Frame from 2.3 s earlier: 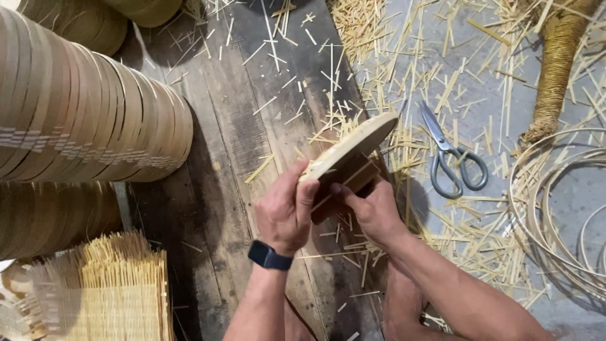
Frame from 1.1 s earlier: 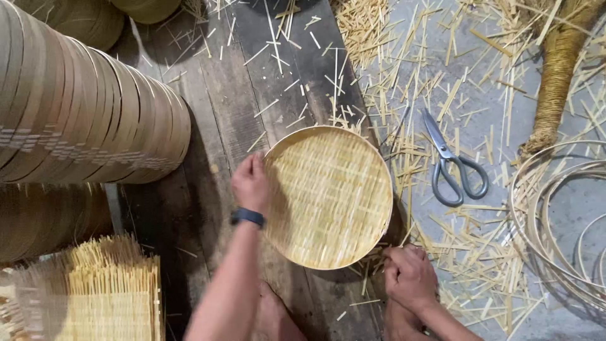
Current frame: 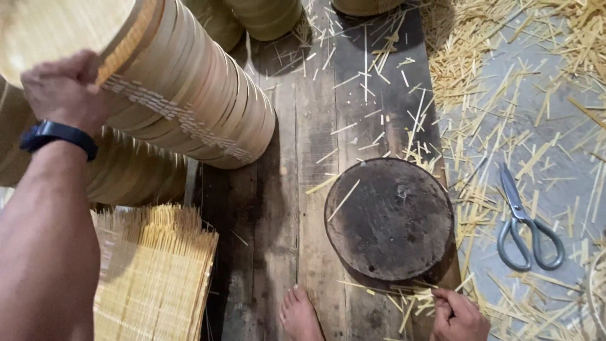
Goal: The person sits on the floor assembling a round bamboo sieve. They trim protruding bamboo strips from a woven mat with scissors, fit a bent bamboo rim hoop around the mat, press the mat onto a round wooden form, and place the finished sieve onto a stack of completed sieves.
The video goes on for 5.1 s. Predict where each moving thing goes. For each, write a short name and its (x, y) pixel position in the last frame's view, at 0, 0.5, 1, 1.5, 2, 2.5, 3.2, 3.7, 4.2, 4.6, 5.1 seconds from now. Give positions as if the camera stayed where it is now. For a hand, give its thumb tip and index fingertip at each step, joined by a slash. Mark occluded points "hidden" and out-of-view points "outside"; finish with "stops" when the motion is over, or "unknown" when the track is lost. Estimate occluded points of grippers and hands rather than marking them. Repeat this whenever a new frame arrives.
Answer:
round bamboo sieve: (68, 33) (93, 33) (77, 52) stops
woven bamboo mat: hidden hidden (144, 283) (131, 287) (150, 289) (145, 292) (137, 227) (399, 217) (389, 206) stops
left hand: (74, 78)/(97, 68) (96, 86)/(96, 68) (212, 297)/(174, 258) (168, 331)/(165, 314) (206, 304)/(186, 303) (206, 306)/(184, 306) (103, 319)/(102, 286) (374, 304)/(392, 281) (372, 277)/(393, 225) (374, 275)/(398, 230) (431, 215)/(406, 188)
right hand: (443, 301)/(437, 293) (443, 301)/(435, 291) (444, 299)/(437, 291) (435, 291)/(428, 283) (435, 288)/(428, 280) (431, 285)/(424, 277) (443, 289)/(434, 281) (469, 234)/(465, 229) (456, 223)/(460, 215) (569, 312)/outside (574, 307)/(582, 298)

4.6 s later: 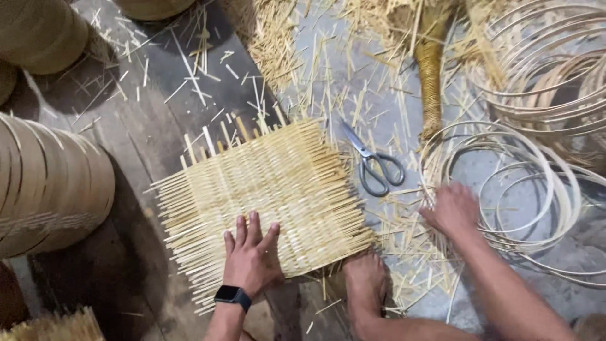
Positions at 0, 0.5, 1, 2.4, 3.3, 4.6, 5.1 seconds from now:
woven bamboo mat: (263, 204) (259, 206) (259, 206) (259, 206) (254, 211) (210, 181) (230, 177)
bamboo rim hoop: (497, 185) (412, 207) hidden (205, 270) (192, 257) (162, 152) (210, 166)
left hand: (277, 273)/(277, 221) (282, 200)/(258, 182) (139, 254)/(159, 235) (206, 229)/(200, 226) (215, 233)/(210, 228) (242, 152)/(241, 154) (229, 157)/(230, 163)
right hand: (420, 210)/(439, 191) (396, 222)/(398, 212) (287, 218)/(276, 205) (317, 176)/(322, 170) (318, 184)/(321, 173) (252, 149)/(260, 144) (285, 140)/(299, 157)

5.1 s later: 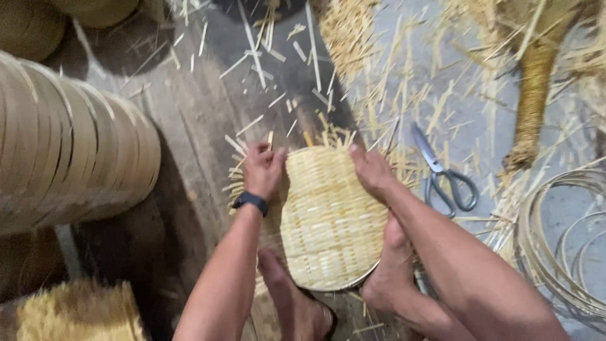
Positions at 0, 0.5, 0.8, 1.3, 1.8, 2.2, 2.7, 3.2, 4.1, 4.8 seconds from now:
woven bamboo mat: (331, 218) (342, 235) (342, 235) (348, 249) (368, 257) (372, 267) (356, 257) (357, 257) (354, 257) (364, 248)
bamboo rim hoop: (331, 219) (343, 239) (343, 239) (350, 251) (370, 259) (374, 269) (357, 258) (358, 258) (355, 258) (367, 249)
round dark wooden form: hidden hidden hidden hidden (336, 225) (341, 232) (337, 243) (331, 242) (324, 238) (324, 239)
metal scissors: (437, 169) (437, 169) (437, 169) (437, 169) (437, 169) (437, 169) (437, 169) (427, 175) (401, 203) (386, 188)
left hand: (289, 156)/(285, 160) (244, 165)/(248, 168) (217, 176)/(227, 181) (236, 204)/(250, 220) (244, 220)/(257, 214) (347, 224)/(289, 233) (325, 253)/(293, 219) (361, 225)/(319, 201) (352, 238)/(332, 206) (349, 253)/(341, 212)
right hand: (353, 147)/(360, 165) (375, 148)/(379, 143) (478, 143)/(488, 149) (379, 205)/(391, 200) (426, 197)/(403, 192) (336, 220)/(317, 180) (337, 228)/(326, 200) (430, 210)/(454, 194) (418, 212)/(424, 208) (405, 197)/(407, 188)

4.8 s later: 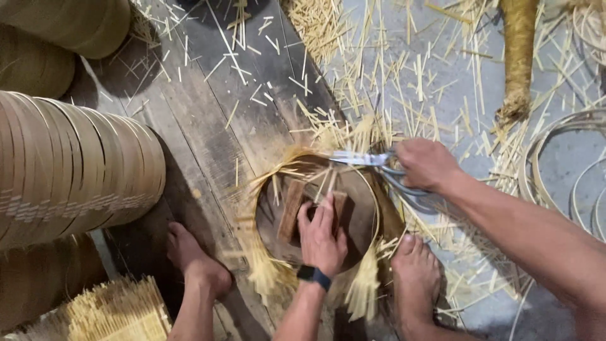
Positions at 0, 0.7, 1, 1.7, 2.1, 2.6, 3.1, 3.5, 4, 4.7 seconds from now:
woven bamboo mat: (315, 216) (310, 220) (306, 219) (314, 217) (314, 219) (314, 217) (320, 220) (324, 221) (329, 218) (324, 225)
bamboo rim hoop: (315, 216) (310, 220) (306, 219) (316, 217) (317, 219) (316, 217) (321, 220) (324, 221) (329, 218) (324, 225)
round dark wooden form: (315, 216) (311, 220) (307, 218) (316, 216) (317, 219) (316, 216) (321, 220) (324, 222) (329, 219) (324, 225)
metal scissors: (381, 161) (379, 158) (384, 166) (377, 162) (367, 165) (378, 161) (373, 160) (373, 164) (363, 161) (364, 165)
left hand: (344, 228)/(328, 189) (352, 223)/(329, 208) (347, 219)/(330, 207) (349, 239)/(335, 227) (339, 248)/(328, 240) (352, 223)/(301, 196) (355, 237)/(313, 194) (348, 254)/(323, 196) (339, 212)/(308, 191) (349, 217)/(332, 198)
right hand: (404, 168)/(406, 159) (385, 171)/(406, 152) (389, 181)/(412, 157) (399, 164)/(405, 161) (406, 180)/(410, 170) (402, 162)/(410, 161) (394, 167)/(402, 156) (393, 171)/(404, 156) (395, 177)/(398, 150) (396, 179)/(400, 157)

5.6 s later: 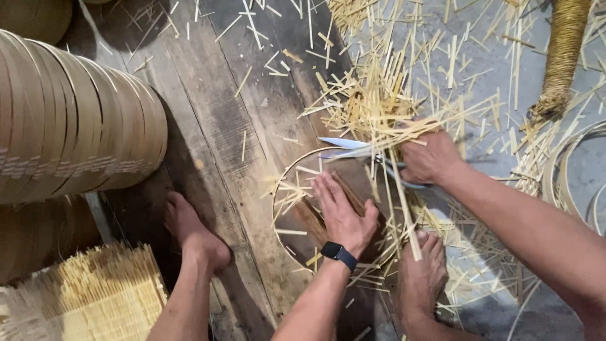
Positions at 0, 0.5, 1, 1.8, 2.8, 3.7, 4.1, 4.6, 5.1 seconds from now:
woven bamboo mat: (336, 210) (333, 212) (340, 223) (337, 219) (340, 210) (337, 203) (341, 181) (342, 184) (319, 167)
bamboo rim hoop: (336, 210) (333, 212) (340, 223) (337, 219) (340, 210) (337, 203) (341, 181) (342, 184) (319, 167)
round dark wooden form: (336, 210) (333, 212) (340, 223) (337, 219) (340, 210) (337, 203) (341, 180) (342, 184) (337, 182)
metal scissors: (374, 150) (376, 151) (480, 123) (379, 157) (445, 126) stops
left hand: (366, 201)/(319, 176) (363, 223)/(340, 177) (319, 182)/(310, 169) (332, 203)/(330, 171) (357, 149)/(342, 145) (280, 224)/(279, 229) (311, 231)/(305, 232) (323, 238)/(319, 241) (297, 231)/(281, 197)
right hand: (407, 157)/(415, 146) (400, 160)/(408, 146) (467, 135)/(479, 130) (401, 172)/(410, 150) (402, 193)/(406, 192) (396, 211)/(402, 208) (402, 187)/(405, 187) (401, 193)/(411, 184) (326, 198)/(330, 174)

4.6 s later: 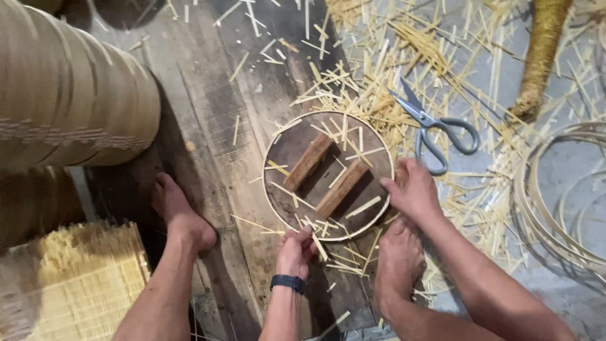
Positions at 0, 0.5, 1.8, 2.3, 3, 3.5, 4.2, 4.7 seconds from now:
woven bamboo mat: (328, 176) (302, 148) (291, 153) (220, 44) outside outside stops
bamboo rim hoop: (328, 176) (302, 148) (291, 153) (221, 44) outside outside stops
round dark wooden form: (328, 176) (319, 165) hidden (294, 168) stops
left hand: (307, 228)/(303, 231) (277, 204)/(264, 176) (256, 213)/(230, 187) (198, 174)/(184, 151) (136, 177)/(146, 179) (127, 176)/(138, 180) (125, 172)/(135, 173) (134, 182)/(142, 182)
right hand: (383, 186)/(393, 178) (307, 178)/(313, 158) (365, 233)/(354, 223) (363, 231)/(361, 224) (370, 234)/(367, 230) (376, 228)/(374, 224) (371, 233)/(367, 224) (360, 225)/(357, 218)

